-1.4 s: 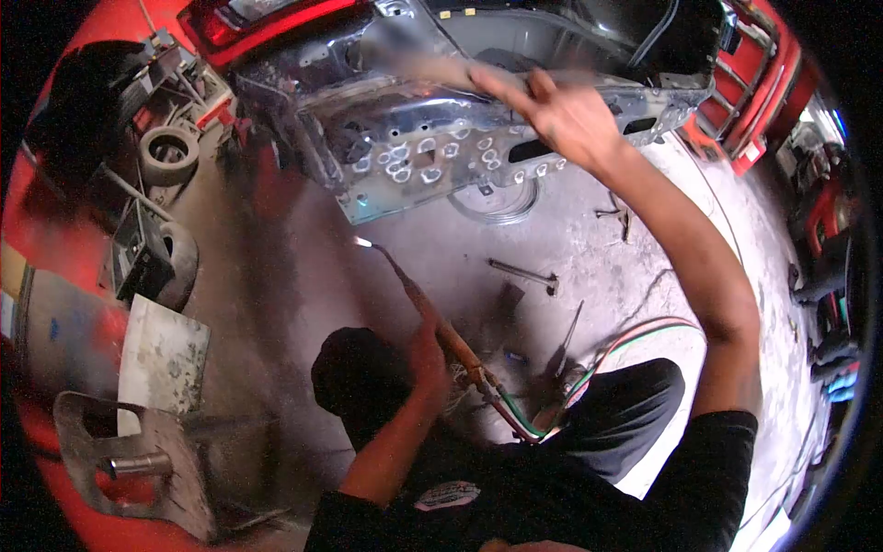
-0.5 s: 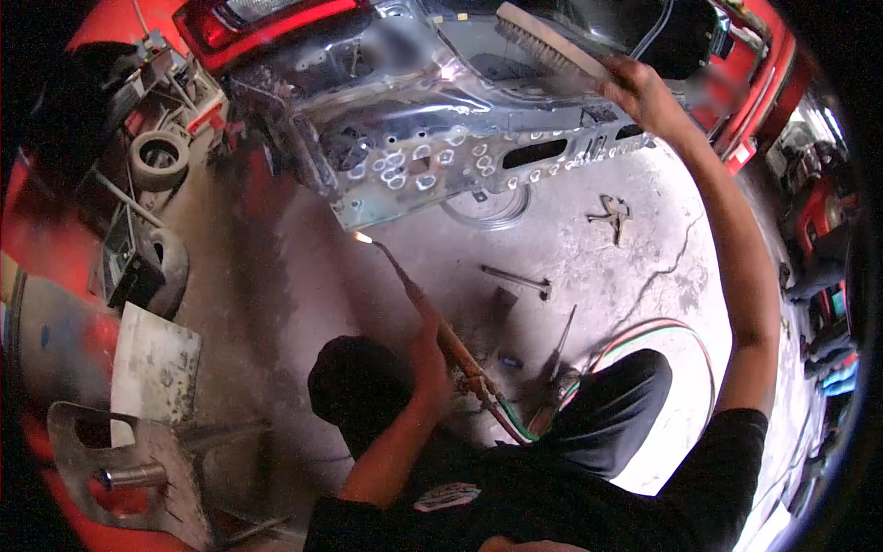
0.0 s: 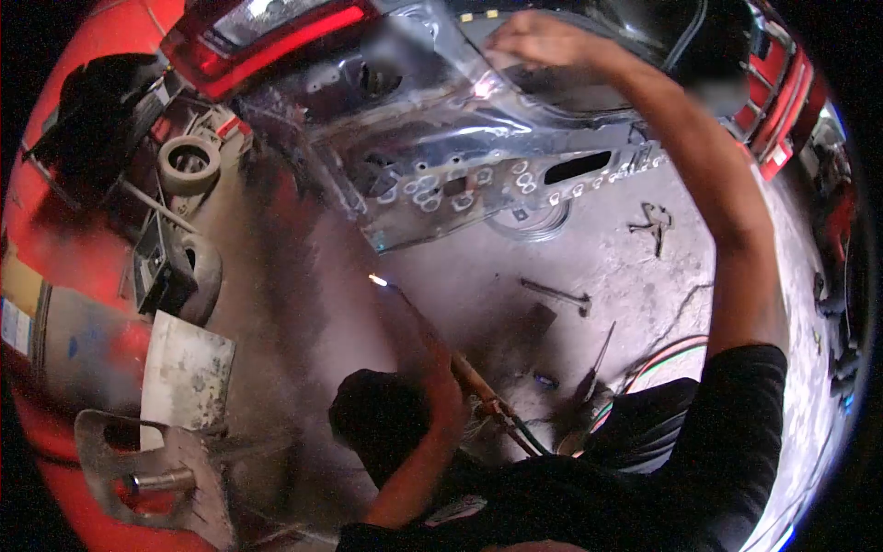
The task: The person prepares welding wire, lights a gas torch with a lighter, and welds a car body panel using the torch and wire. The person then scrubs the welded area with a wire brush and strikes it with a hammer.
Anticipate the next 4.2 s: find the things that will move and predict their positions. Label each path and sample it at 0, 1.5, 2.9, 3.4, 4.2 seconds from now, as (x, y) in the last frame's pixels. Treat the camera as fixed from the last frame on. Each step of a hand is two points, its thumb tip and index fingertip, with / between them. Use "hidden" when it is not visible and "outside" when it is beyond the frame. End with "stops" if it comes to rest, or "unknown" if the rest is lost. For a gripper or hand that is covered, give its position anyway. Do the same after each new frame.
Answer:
wooden-handled wire brush: (499, 52) (604, 51) (496, 332) (486, 329) (486, 329)
metal hammer: (559, 294) (559, 294) (559, 294) (576, 305) (569, 317)
right hand: (507, 46)/(501, 44) (644, 98)/(643, 92) (508, 350)/(514, 338) (564, 302)/(573, 301) (561, 317)/(571, 312)

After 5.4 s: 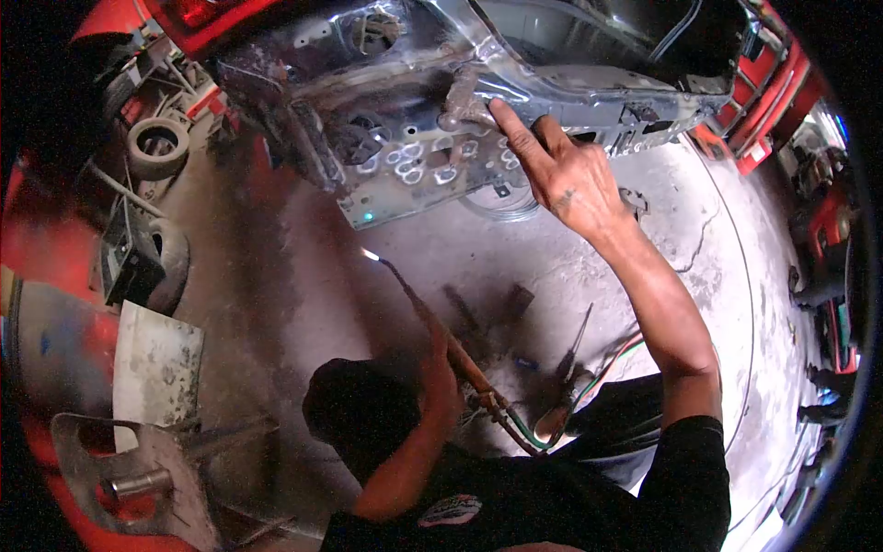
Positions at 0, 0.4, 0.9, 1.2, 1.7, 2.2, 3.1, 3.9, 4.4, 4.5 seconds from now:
metal hammer: (483, 115) (483, 99) (479, 121) (497, 118) (505, 105) (493, 105) (476, 99) (521, 115) (511, 329) (504, 330)
right hand: (538, 152)/(503, 100) (534, 155)/(495, 96) (539, 160)/(501, 106) (536, 156)/(515, 111) (549, 148)/(524, 99) (541, 153)/(506, 106) (521, 145)/(495, 94) (554, 148)/(545, 111) (510, 334)/(515, 322) (502, 339)/(507, 326)

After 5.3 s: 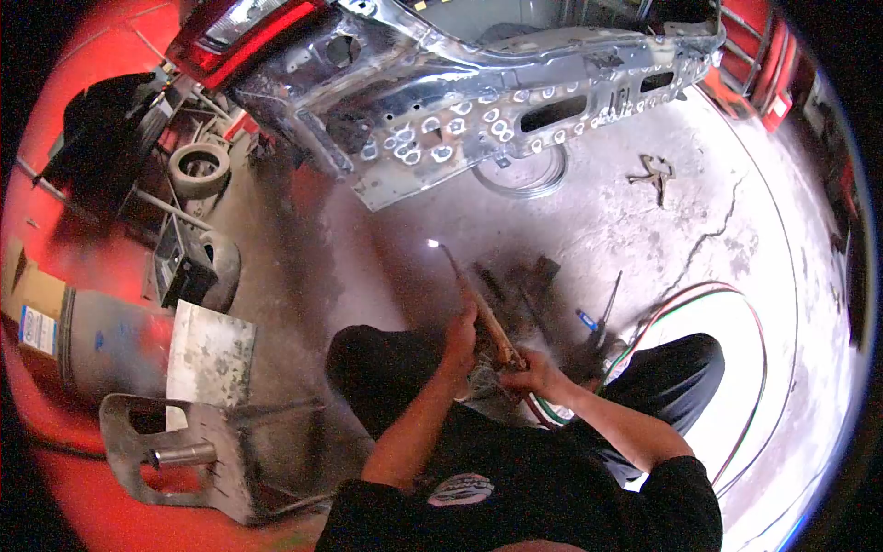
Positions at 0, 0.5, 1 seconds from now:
gas welding torch: (488, 319) (523, 276) (576, 256)
left hand: (473, 304)/(486, 313) (449, 296)/(461, 302) (500, 310)/(502, 317)
right hand: (503, 380)/(500, 359) (570, 361)/(557, 332) (597, 295)/(593, 301)

